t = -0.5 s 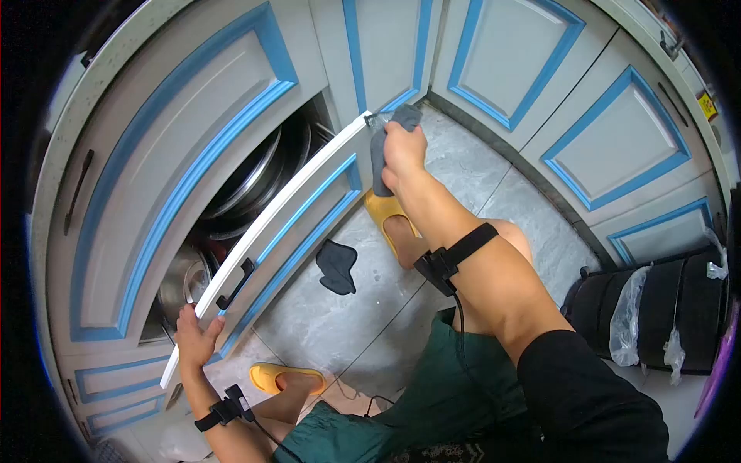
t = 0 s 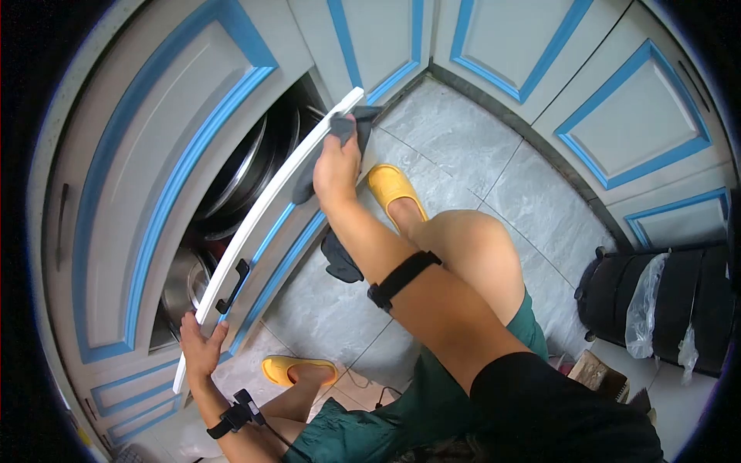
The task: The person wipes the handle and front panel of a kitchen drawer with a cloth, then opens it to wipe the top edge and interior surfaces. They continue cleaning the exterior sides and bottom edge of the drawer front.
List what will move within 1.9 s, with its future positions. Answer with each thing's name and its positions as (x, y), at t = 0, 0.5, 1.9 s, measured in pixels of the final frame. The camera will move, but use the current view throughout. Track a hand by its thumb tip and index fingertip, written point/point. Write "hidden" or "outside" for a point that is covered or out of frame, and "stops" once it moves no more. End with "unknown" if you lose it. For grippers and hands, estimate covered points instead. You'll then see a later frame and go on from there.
gray cloth: (343, 139) (317, 195) (333, 151)
right hand: (329, 138)/(340, 117) (297, 183)/(315, 150) (289, 176)/(295, 143)

